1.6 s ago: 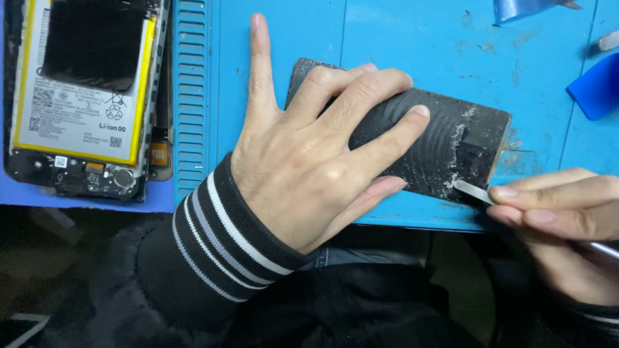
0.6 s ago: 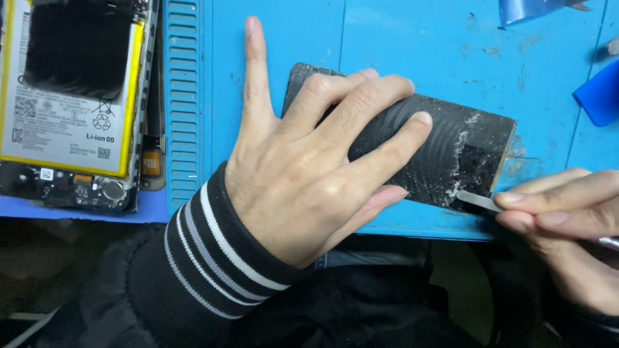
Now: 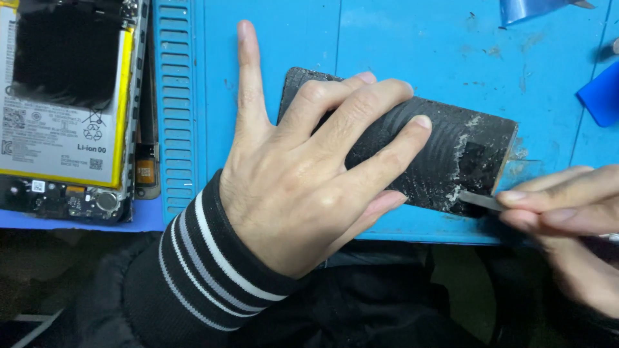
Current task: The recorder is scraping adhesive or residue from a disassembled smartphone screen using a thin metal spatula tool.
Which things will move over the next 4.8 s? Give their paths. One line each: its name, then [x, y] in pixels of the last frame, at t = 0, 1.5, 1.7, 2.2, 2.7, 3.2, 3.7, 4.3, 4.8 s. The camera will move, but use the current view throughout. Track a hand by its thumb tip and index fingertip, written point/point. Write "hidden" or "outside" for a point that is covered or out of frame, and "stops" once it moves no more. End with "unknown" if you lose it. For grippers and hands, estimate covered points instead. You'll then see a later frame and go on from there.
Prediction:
right hand: [520, 224]/[549, 204] [518, 227]/[542, 211] [525, 228]/[548, 209] [532, 229]/[559, 206] [512, 227]/[540, 217] [518, 225]/[538, 213] [529, 224]/[558, 211] [527, 217]/[523, 216] [511, 234]/[532, 218]

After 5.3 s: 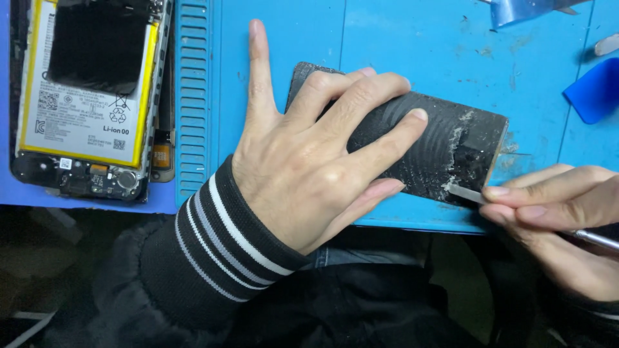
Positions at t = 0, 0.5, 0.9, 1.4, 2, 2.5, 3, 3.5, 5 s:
right hand: [500, 221]/[514, 211] [495, 218]/[505, 209] [506, 224]/[523, 215] [492, 221]/[528, 210] [495, 221]/[525, 209] [491, 219]/[521, 213] [491, 219]/[531, 208] [491, 223]/[504, 215] [490, 226]/[520, 218]

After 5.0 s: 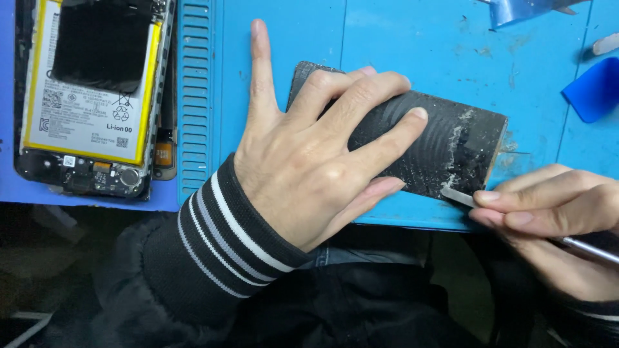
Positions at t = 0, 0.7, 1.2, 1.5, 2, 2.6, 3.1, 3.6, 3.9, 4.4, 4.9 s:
thin metal spatula: [464, 198] [472, 202] [461, 202] [461, 203] [463, 203] [463, 205] [469, 207] [467, 208] [469, 207] [454, 206] [462, 207]
right hand: [491, 224]/[521, 217] [499, 228]/[511, 225] [489, 227]/[528, 217] [491, 228]/[526, 218] [490, 230]/[506, 229] [490, 229]/[515, 225] [495, 230]/[509, 227] [495, 231]/[509, 229] [498, 230]/[506, 228] [485, 232]/[521, 220] [494, 231]/[518, 227]

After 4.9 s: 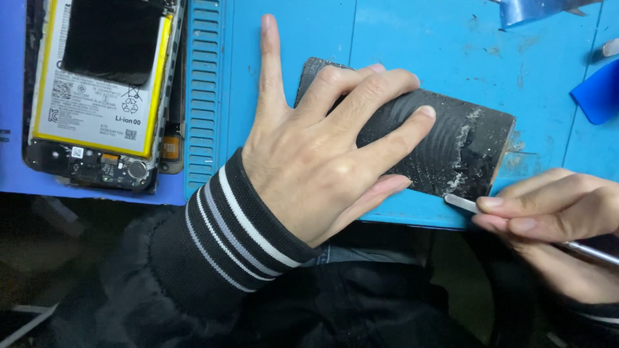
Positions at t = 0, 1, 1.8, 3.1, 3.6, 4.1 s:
thin metal spatula: [466, 205] [571, 180] outside outside outside outside
black smartphone screen panel: [401, 131] [408, 134] [468, 152] [444, 136] [436, 143] [426, 120]
left hand: [405, 181]/[425, 115] [410, 179]/[433, 111] [431, 195]/[446, 139] [570, 251]/[553, 225] [556, 237]/[503, 221] [461, 225]/[462, 169]
right hand: [498, 230]/[523, 226] [607, 191]/[590, 172] [548, 179]/[588, 173] [526, 227]/[565, 230] [571, 188]/[608, 179] [525, 192]/[590, 184]

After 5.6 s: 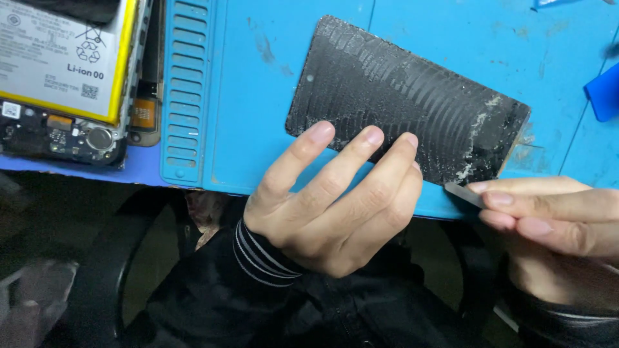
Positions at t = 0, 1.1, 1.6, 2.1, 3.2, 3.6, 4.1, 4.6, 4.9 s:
right hand: [510, 216]/[526, 244] [515, 218]/[488, 194] [505, 221]/[492, 195] [500, 211]/[496, 197] [505, 217]/[540, 227] [509, 219]/[550, 224] [519, 216]/[545, 232] [509, 221]/[543, 230] [511, 218]/[543, 225]

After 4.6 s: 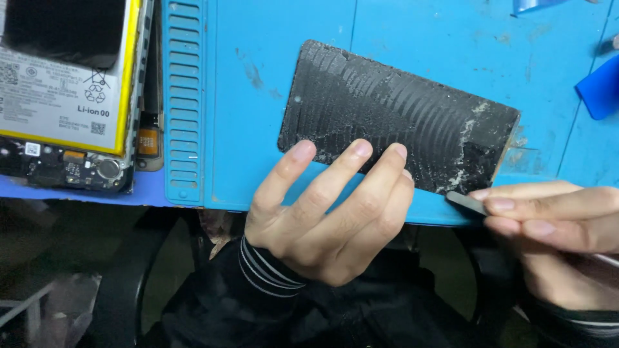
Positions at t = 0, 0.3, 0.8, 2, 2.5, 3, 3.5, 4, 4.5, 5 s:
right hand: [507, 225]/[540, 233] [509, 221]/[540, 228] [496, 224]/[515, 230] [518, 221]/[550, 228] [502, 218]/[531, 236] [501, 217]/[532, 227] [503, 222]/[537, 225] [504, 222]/[528, 236] [491, 221]/[526, 231] [494, 218]/[531, 228]

